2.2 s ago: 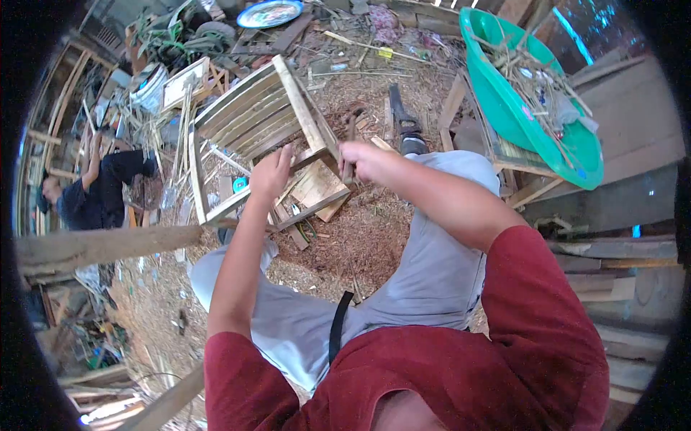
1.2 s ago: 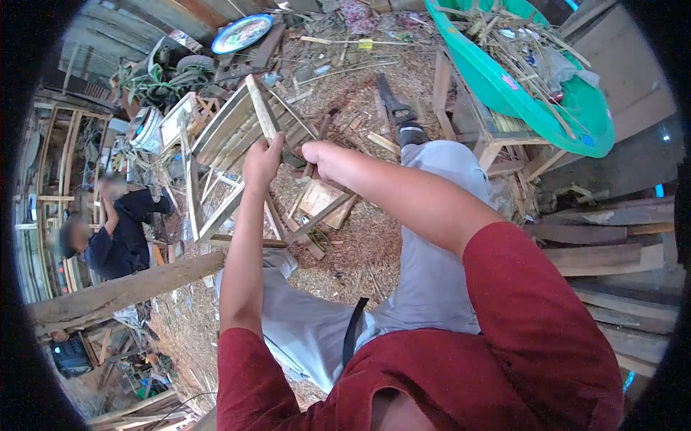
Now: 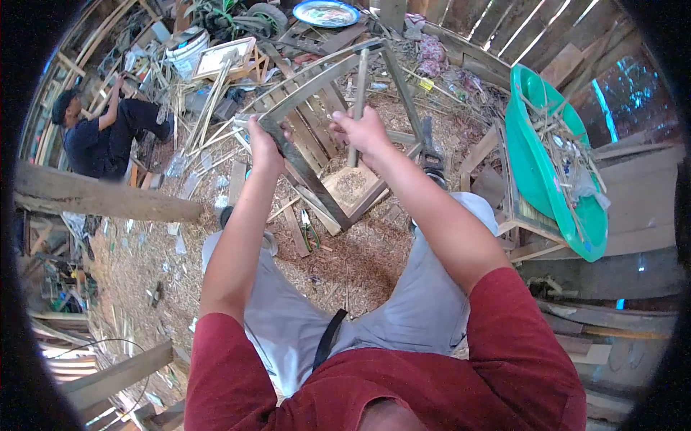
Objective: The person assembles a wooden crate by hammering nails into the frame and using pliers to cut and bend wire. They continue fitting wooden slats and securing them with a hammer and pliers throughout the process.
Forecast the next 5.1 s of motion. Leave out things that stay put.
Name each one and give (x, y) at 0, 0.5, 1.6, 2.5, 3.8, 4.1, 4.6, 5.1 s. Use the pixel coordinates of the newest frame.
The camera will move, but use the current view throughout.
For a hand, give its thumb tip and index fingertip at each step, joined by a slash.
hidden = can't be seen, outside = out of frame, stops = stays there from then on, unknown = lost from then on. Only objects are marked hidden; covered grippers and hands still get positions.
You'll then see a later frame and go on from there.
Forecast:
wooden slatted crate frame: (329, 131) (337, 136) (352, 144) (336, 140) (337, 141) (333, 138) (345, 121) (359, 119)
hammer with wooden handle: (360, 99) (364, 130) (378, 165) (353, 133) (299, 122) (293, 118) (319, 64) (323, 100)
left hand: (253, 114)/(274, 116) (296, 149)/(314, 153) (326, 189)/(333, 191) (266, 128)/(293, 137) (289, 164)/(283, 159) (284, 161)/(280, 156) (298, 106)/(293, 107) (315, 141)/(309, 135)
right hand: (334, 114)/(345, 116) (338, 133)/(342, 136) (349, 186)/(353, 176) (335, 147)/(342, 147) (315, 142)/(324, 134) (304, 143)/(320, 134) (331, 93)/(339, 86) (346, 120)/(351, 117)

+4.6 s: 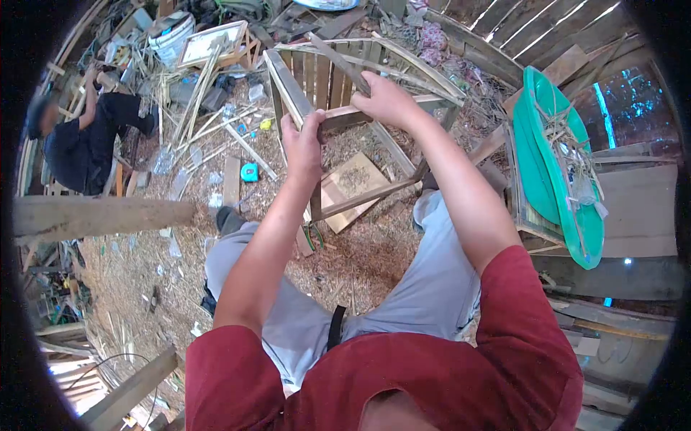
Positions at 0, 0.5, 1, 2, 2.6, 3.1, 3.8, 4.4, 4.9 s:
wooden slatted crate frame: (351, 116) (365, 112) (370, 117) (364, 124) stops
hammer with wooden handle: (339, 61) (338, 99) (346, 91) (301, 202) (347, 246) (244, 251) (257, 244) (278, 243) (332, 235)
left hand: (317, 112)/(309, 111) (331, 147)/(321, 138) (352, 165)/(334, 154) (166, 420)/(158, 408) (216, 324)/(217, 322) (208, 256)/(207, 256) (209, 247)/(206, 247) (203, 253)/(203, 253) (298, 226)/(296, 221)
right hand: (354, 97)/(360, 87) (365, 124)/(368, 119) (357, 121)/(366, 119) (337, 243)/(337, 220) (372, 261)/(368, 253) (257, 268)/(263, 261) (266, 261)/(273, 256) (287, 264)/(293, 258) (332, 259)/(338, 258)

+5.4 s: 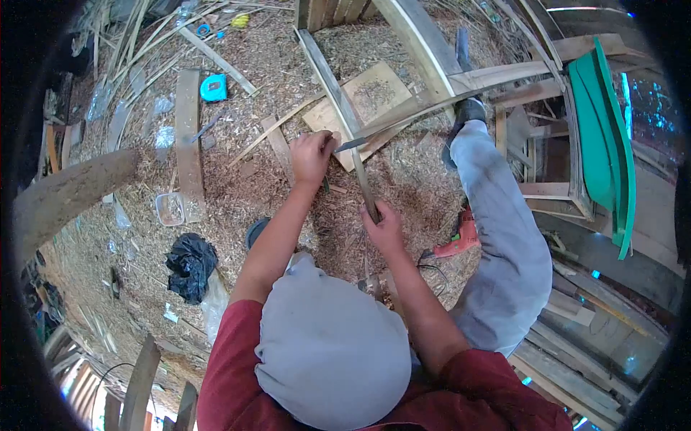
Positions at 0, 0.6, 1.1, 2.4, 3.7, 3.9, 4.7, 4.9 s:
hammer with wooden handle: (363, 180) (366, 191) (358, 167) (352, 155) (352, 152) (351, 152) (354, 157) (369, 153)
left hand: (332, 145)/(329, 137) (327, 156)/(330, 140) (324, 156)/(327, 137) (316, 154)/(324, 138) (320, 159)/(324, 139) (321, 158)/(324, 140) (326, 166)/(331, 142) (326, 163)/(334, 138)
right hand: (362, 212)/(369, 211) (365, 218)/(373, 213) (360, 194)/(368, 184) (363, 183)/(368, 172) (364, 182)/(372, 172) (363, 182)/(372, 173) (370, 182)/(371, 168) (383, 182)/(385, 167)

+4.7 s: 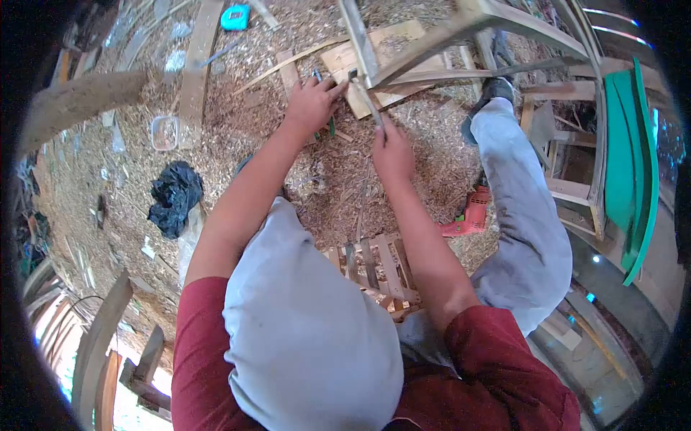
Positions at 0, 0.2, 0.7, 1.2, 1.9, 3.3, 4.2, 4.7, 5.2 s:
hammer with wooden handle: (367, 100) (384, 95) (385, 107) (375, 95) (367, 93) stops
left hand: (336, 106)/(346, 82) (336, 103)/(350, 79) (338, 87)/(343, 77) (339, 77)/(307, 51) (346, 81)/(314, 53) unknown
right hand: (380, 130)/(384, 116) (394, 129)/(399, 114) (392, 134)/(398, 123) (377, 121)/(386, 111) (372, 121)/(380, 113) (378, 124)/(385, 113) stops

